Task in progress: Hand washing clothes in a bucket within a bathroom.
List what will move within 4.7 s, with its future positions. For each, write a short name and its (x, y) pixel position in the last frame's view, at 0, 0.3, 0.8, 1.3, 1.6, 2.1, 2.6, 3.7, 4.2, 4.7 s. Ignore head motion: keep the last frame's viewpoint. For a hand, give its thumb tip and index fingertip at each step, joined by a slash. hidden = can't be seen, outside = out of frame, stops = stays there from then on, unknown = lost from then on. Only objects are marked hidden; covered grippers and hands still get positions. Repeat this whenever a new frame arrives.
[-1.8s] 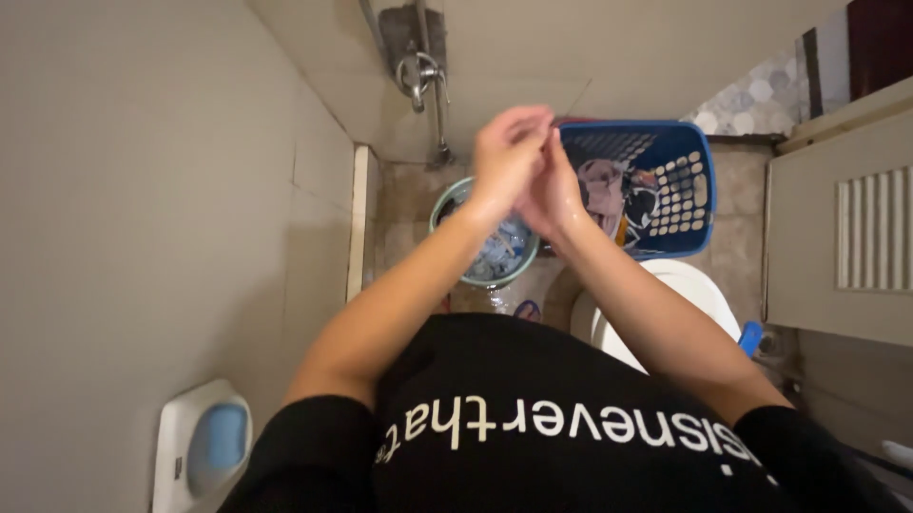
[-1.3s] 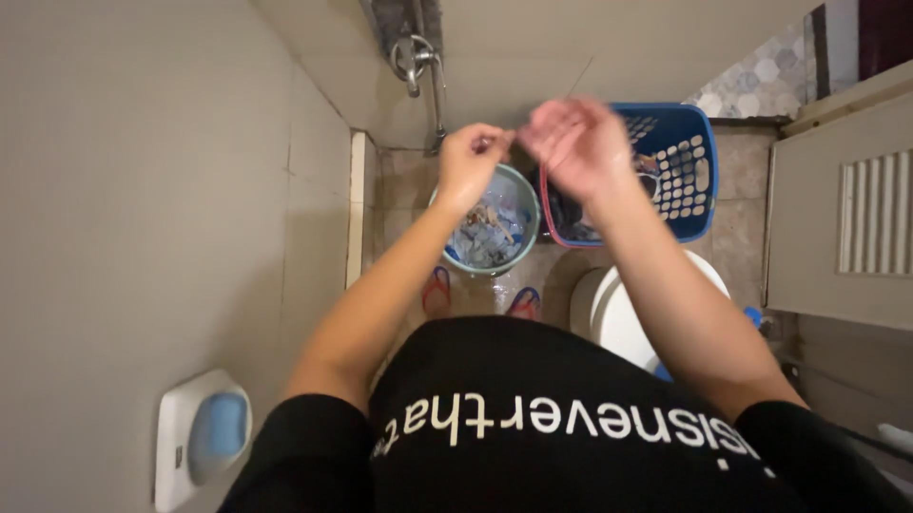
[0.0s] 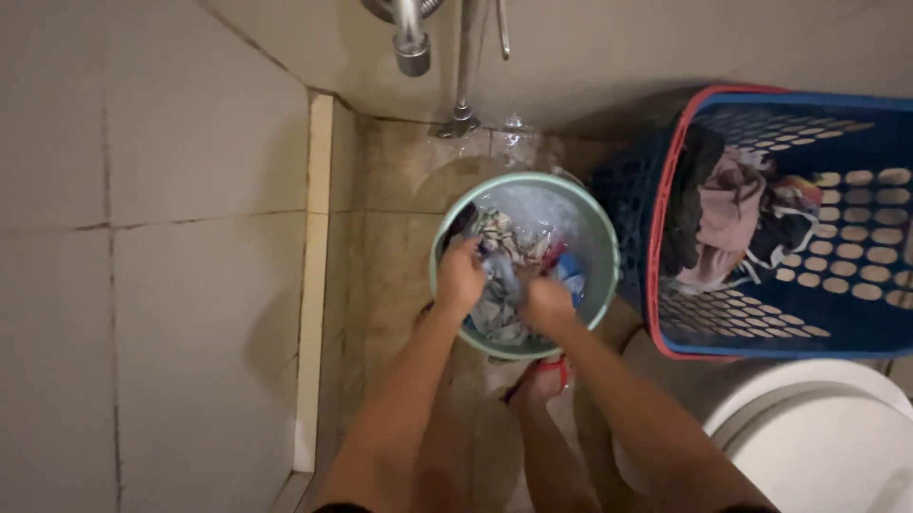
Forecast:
cream floral patterned garment: (502, 235) (525, 257) (500, 295) (506, 274) (496, 260) (509, 278) (505, 295) (538, 295) (534, 321) (501, 335)
left hand: (478, 260)/(482, 242) (522, 266)/(517, 229) (500, 294)/(503, 286) (489, 268)/(484, 265) (483, 280)/(488, 240) (490, 308)/(494, 251) (540, 314)/(546, 293) (562, 302)/(538, 259) (578, 302)/(573, 307) (535, 304)/(525, 297)
right hand: (524, 307)/(518, 276) (538, 313)/(534, 310) (505, 314)/(509, 300) (536, 276)/(550, 246) (510, 262)/(535, 213) (523, 307)/(538, 289) (517, 340)/(527, 283) (585, 280)/(567, 267) (523, 359)/(542, 369) (487, 371)/(481, 360)

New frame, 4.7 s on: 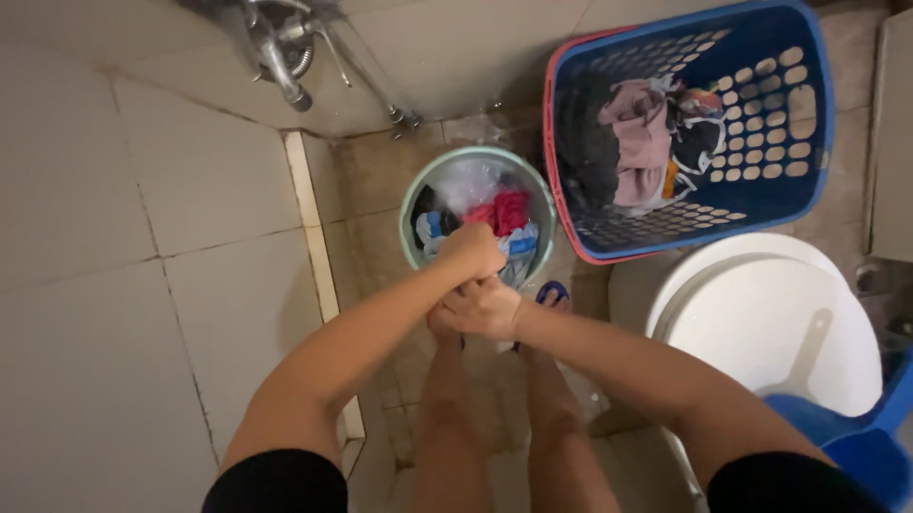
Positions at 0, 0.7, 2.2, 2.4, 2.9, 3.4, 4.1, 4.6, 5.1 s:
cream floral patterned garment: (468, 285) (653, 223) (693, 176) stops
red and black garment: hidden hidden (499, 243) (476, 240) (491, 245) (504, 232) (490, 238) (491, 241) (485, 248)
left hand: (494, 254)/(487, 251) (643, 173)/(645, 197) (452, 229)/(453, 223) (451, 236)/(453, 234) (464, 240)/(462, 235) (465, 238)/(467, 246) (485, 288)/(469, 243) (484, 274)/(477, 263) (495, 284)/(454, 210)
right hand: (454, 313)/(447, 305) (697, 224)/(673, 213) (460, 240)/(474, 196) (485, 264)/(478, 224) (505, 272)/(500, 256) (542, 239)/(551, 225) (512, 255)/(508, 226) (514, 251)/(517, 233) (494, 274)/(485, 252)

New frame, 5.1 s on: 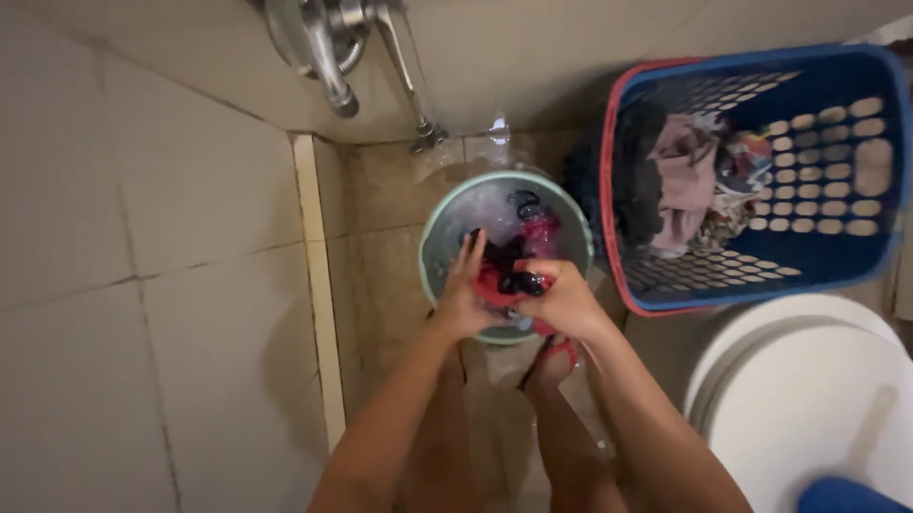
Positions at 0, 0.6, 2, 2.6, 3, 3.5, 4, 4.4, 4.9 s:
red and black garment: (508, 276) (549, 275) (536, 272) (522, 264) (555, 266) (555, 321) (573, 376) (599, 293) (722, 377)
left hand: (512, 314)/(476, 232) (512, 279)/(511, 220) (548, 258)/(537, 224) (465, 218)/(482, 213) (534, 219)/(564, 233) (577, 245)/(590, 258) (576, 260)/(625, 297) (603, 263)/(585, 218) outside
right hand: (518, 306)/(509, 281) (607, 253)/(572, 249) (542, 270)/(509, 262) (553, 247)/(546, 246) (533, 291)/(561, 281) (533, 419)/(561, 423) (573, 371)/(601, 362) (736, 289)/(673, 219) (780, 191)/(671, 177)

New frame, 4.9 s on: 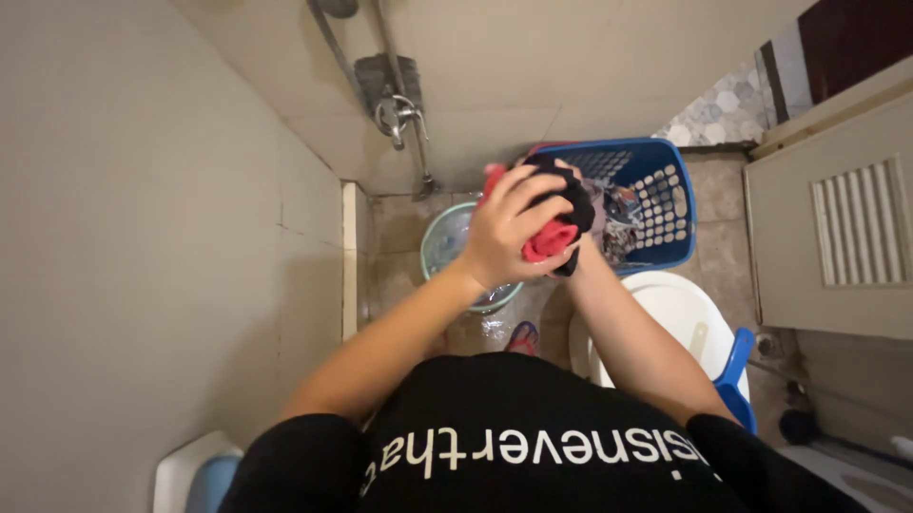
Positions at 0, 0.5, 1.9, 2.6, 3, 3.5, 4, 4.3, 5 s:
red and black garment: (549, 214) (511, 146) (567, 234) (679, 226) (652, 220) stops
left hand: (571, 243)/(565, 205) (500, 113)/(513, 107) (569, 202)/(560, 211) (678, 217)/(665, 215) (583, 218)/(586, 216) (463, 258)/(464, 256) (449, 258)/(456, 245) stops
right hand: (574, 152)/(538, 150) (514, 106)/(546, 115) (595, 227)/(593, 223) (714, 256)/(699, 250) (630, 242)/(618, 241) (503, 232)/(504, 227) (473, 252)/(467, 249) (475, 253)/(478, 250) (506, 291)/(513, 264)

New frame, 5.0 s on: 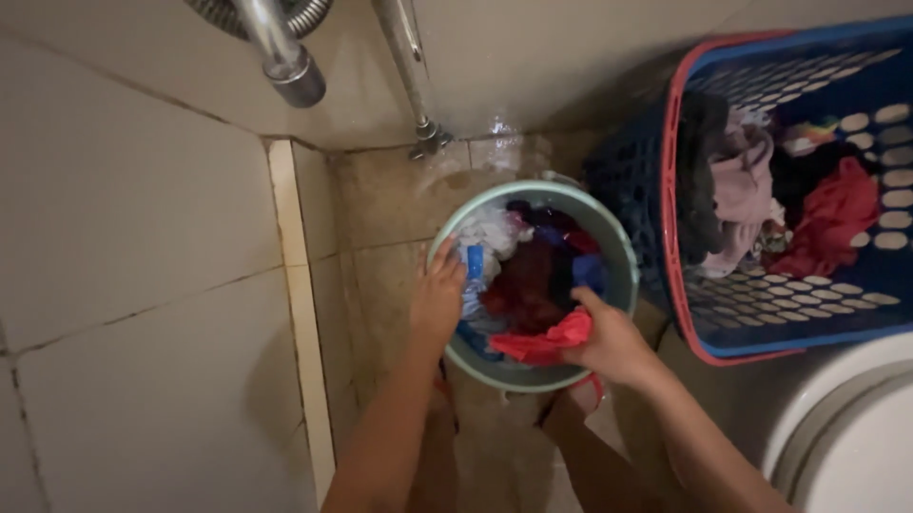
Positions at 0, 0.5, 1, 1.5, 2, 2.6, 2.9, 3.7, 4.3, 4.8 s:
red and maroon garment: (534, 306) (516, 263) (512, 261) (520, 331) (595, 359) (730, 401) (689, 431) (812, 499) outside hidden
left hand: (459, 277)/(461, 272) (459, 279)/(461, 273) (456, 286)/(460, 256) (537, 396)/(478, 275) (574, 300)/(556, 258) (829, 504)/(703, 359) outside/(700, 446) unknown
right hand: (561, 353)/(567, 299) (524, 299)/(527, 294) (525, 302)/(524, 275) (544, 393)/(572, 370) outside/(684, 430) (745, 352)/(641, 314) (692, 361)/(586, 342) (673, 349)/(637, 282) outside/(636, 312) outside/(845, 341)

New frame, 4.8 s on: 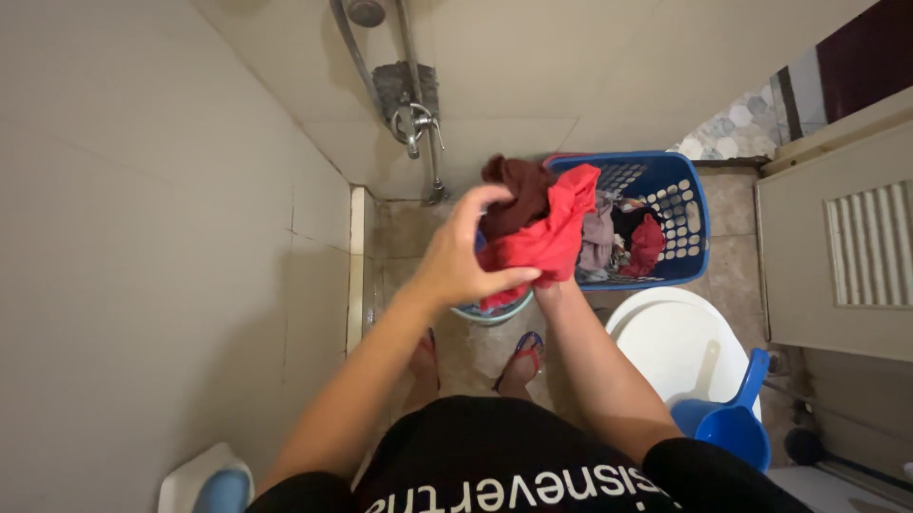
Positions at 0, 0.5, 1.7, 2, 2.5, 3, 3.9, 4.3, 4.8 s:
red and maroon garment: (536, 225) (518, 211) (520, 215) (512, 211) (507, 220) (513, 219) (624, 257) (669, 235) (683, 231)
left hand: (523, 264)/(490, 182) (528, 260)/(479, 162) (554, 210)/(528, 199) (526, 203)/(506, 192) (532, 201)/(512, 198) (531, 199)/(513, 196) (611, 205)/(606, 226) (660, 209)/(638, 225) (664, 227)/(666, 219)
right hand: (537, 198)/(523, 172) (532, 169)/(515, 153) (480, 276)/(473, 265) (459, 271)/(451, 260) (436, 259)/(435, 248) (452, 262)/(449, 256) (663, 268)/(674, 261) (694, 255)/(724, 245) (669, 261)/(671, 251)

